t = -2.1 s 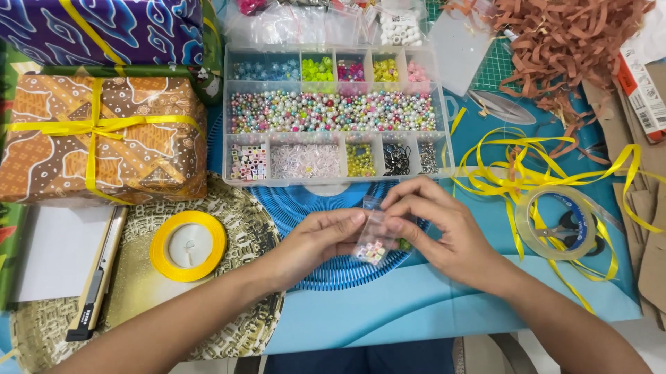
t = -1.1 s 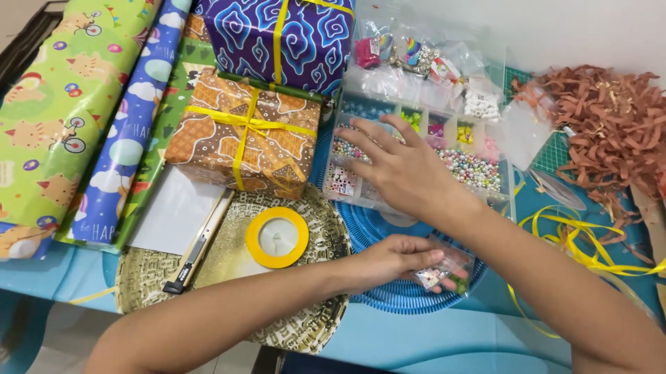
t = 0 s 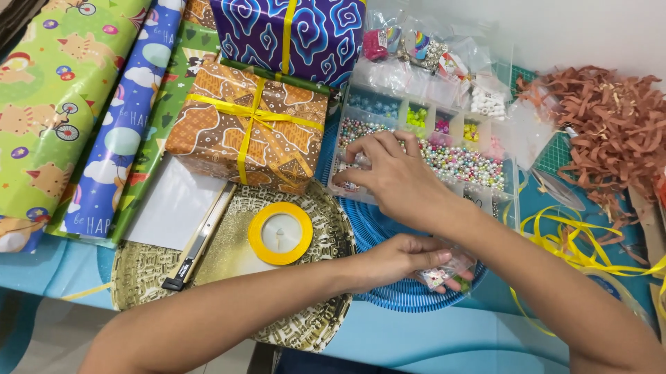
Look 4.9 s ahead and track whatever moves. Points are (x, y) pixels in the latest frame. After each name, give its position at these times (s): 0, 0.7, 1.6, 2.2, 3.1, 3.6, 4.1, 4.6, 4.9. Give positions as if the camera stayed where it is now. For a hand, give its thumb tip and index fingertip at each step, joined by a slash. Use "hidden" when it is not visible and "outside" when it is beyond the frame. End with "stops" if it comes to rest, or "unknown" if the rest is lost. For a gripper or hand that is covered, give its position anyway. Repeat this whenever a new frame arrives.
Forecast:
right hand: (360, 175)/(349, 179) (369, 189)/(357, 188) (347, 205)/(349, 184) (352, 202)/(348, 186) (346, 196)/(356, 190) (349, 187)/(351, 190) (357, 200)/(353, 188) stops

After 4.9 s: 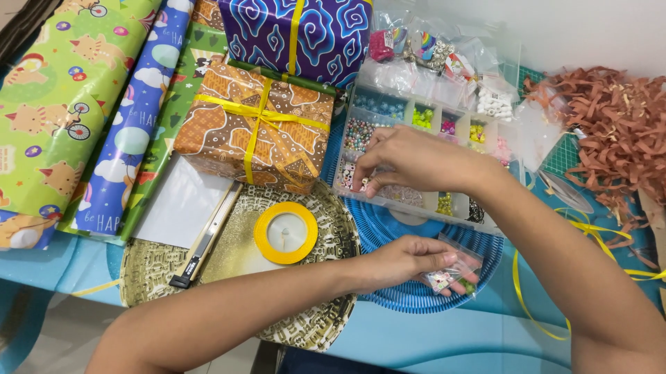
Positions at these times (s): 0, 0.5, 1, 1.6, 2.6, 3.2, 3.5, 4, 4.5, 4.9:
small clear bag of letter beads: (445, 273) (446, 273) (444, 272) (447, 271) (455, 265) stops
small white letter bead: hidden hidden (361, 185) (475, 214) (476, 249) (489, 245) (472, 252) (474, 252) (476, 251) hidden
right hand: (361, 203)/(363, 188) (356, 190)/(363, 188) (359, 191)/(358, 187) (473, 219)/(467, 202) (486, 248)/(469, 239) (484, 248)/(480, 234) (479, 255)/(480, 243) (480, 252)/(471, 238) stops

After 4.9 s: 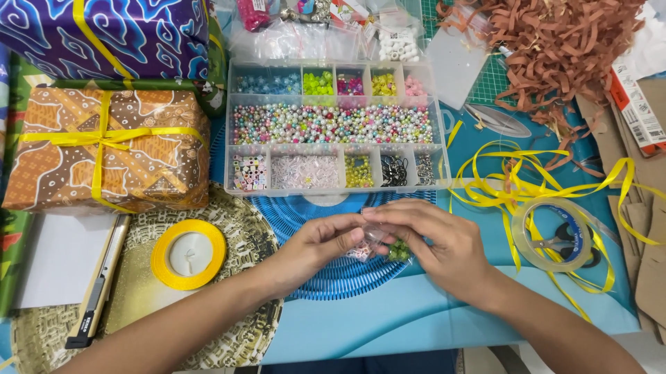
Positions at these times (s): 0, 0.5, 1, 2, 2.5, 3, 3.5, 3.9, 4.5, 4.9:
small clear bag of letter beads: (364, 245) (363, 246) (365, 245) (387, 242) (375, 235) (377, 225) (374, 225) (373, 240) (386, 221) (373, 230)
left hand: (364, 228)/(386, 222) (367, 233)/(389, 218) (366, 232)/(389, 222) (373, 259)/(388, 228) (378, 257)/(390, 238) (378, 254)/(389, 238) (378, 253)/(383, 253) (384, 266)/(391, 273) (367, 236)/(365, 230) (376, 252)/(376, 239)
right hand: (387, 224)/(369, 216) (389, 224)/(360, 216) (387, 224)/(352, 212) (389, 219)/(410, 229) (387, 223)/(390, 221) (389, 215)/(383, 208) (391, 216)/(382, 210) (383, 233)/(381, 232) (400, 214)/(395, 211) (394, 223)/(380, 221)

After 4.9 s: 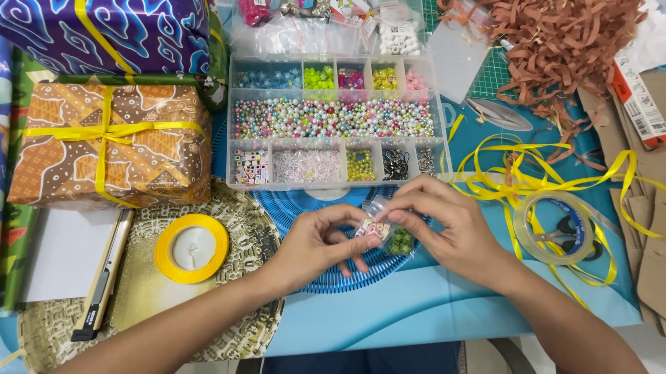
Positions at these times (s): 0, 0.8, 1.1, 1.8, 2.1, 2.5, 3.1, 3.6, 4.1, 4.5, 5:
small clear bag of letter beads: (374, 224) (374, 227) (369, 229) (389, 240) (394, 245) stops
left hand: (377, 245)/(377, 233) (377, 246)/(385, 235) (377, 249)/(381, 232) (340, 198)/(352, 196) (359, 193)/(360, 192) outside outside (311, 3)/outside (327, 9)/outside outside (396, 197)/(391, 185)
right hand: (394, 216)/(381, 215) (389, 219)/(382, 215) (384, 221)/(379, 218) (393, 222)/(391, 204) (416, 209)/(400, 202) (423, 198)/(419, 205) (424, 197)/(422, 208) (422, 194)/(423, 208) (424, 200)/(424, 204) (436, 192)/(431, 198) (447, 173)/(453, 170)

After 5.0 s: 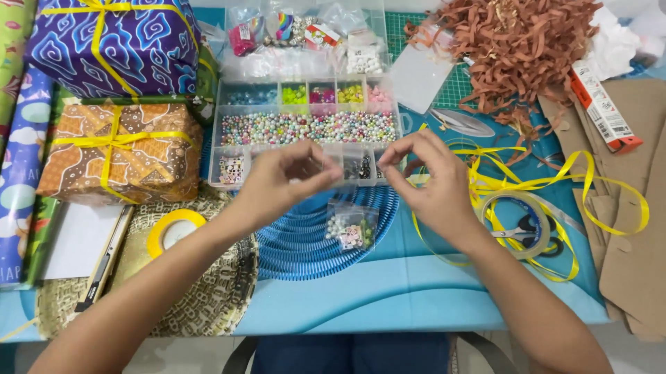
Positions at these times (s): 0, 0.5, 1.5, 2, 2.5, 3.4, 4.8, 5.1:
small clear zip bag for a cord strap: (335, 175) (331, 223) (315, 232) (320, 238) (316, 222) (321, 225) stops
left hand: (337, 183)/(333, 174) (324, 233)/(325, 226) (320, 229)/(324, 227) (317, 243)/(340, 237) (316, 236)/(327, 217) (320, 243)/(332, 217) (325, 248)/(332, 214) (325, 248)/(333, 214)
right hand: (384, 163)/(386, 160) (343, 215)/(340, 196) (324, 231)/(318, 224) (324, 230)/(318, 234) (369, 162)/(360, 159) (383, 150)/(364, 156) (376, 159)/(363, 155) (372, 154)/(366, 145)

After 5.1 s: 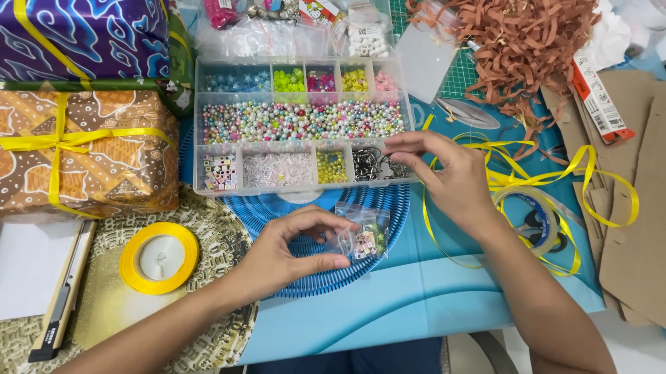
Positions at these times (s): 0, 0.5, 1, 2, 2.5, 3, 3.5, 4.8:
small clear zip bag for a cord strap: (343, 241) (344, 241) (345, 242) (347, 236) (361, 210) (347, 236) (331, 243) (331, 243)
black cord strap with metal clasp: (385, 162) (384, 166) (394, 163) (350, 233) (360, 217) hidden hidden hidden
left hand: (350, 266)/(353, 225) (351, 267)/(354, 226) (349, 266)/(351, 226) (344, 254)/(358, 227) (331, 223)/(340, 209) (319, 215)/(325, 198) (320, 218)/(330, 203) (326, 37)/outside
right hand: (392, 154)/(387, 143) (388, 161)/(378, 155) (407, 159)/(406, 155) (363, 248)/(353, 234) (384, 206)/(387, 183) (351, 228)/(350, 199) (371, 196)/(366, 178) (407, 169)/(393, 170)

